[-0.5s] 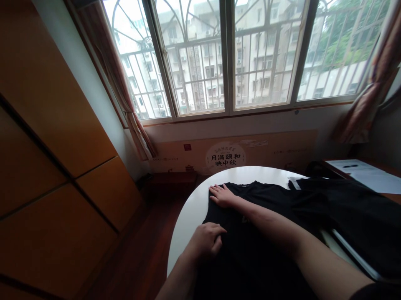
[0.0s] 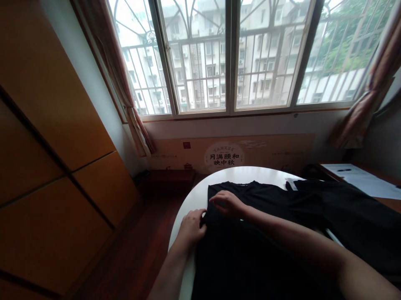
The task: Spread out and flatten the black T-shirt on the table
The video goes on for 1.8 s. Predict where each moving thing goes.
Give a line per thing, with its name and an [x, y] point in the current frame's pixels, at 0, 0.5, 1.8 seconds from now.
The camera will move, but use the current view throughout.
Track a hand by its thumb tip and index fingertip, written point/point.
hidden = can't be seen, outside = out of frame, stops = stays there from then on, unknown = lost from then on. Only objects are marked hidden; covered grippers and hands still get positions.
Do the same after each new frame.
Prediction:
black T-shirt with white lettering: [251, 240] [250, 245] [256, 248]
left hand: [202, 225]/[207, 212] [205, 218]/[212, 213] [292, 213]/[294, 206]
right hand: [215, 206]/[210, 202] [220, 223]/[214, 220] [334, 205]/[320, 192]

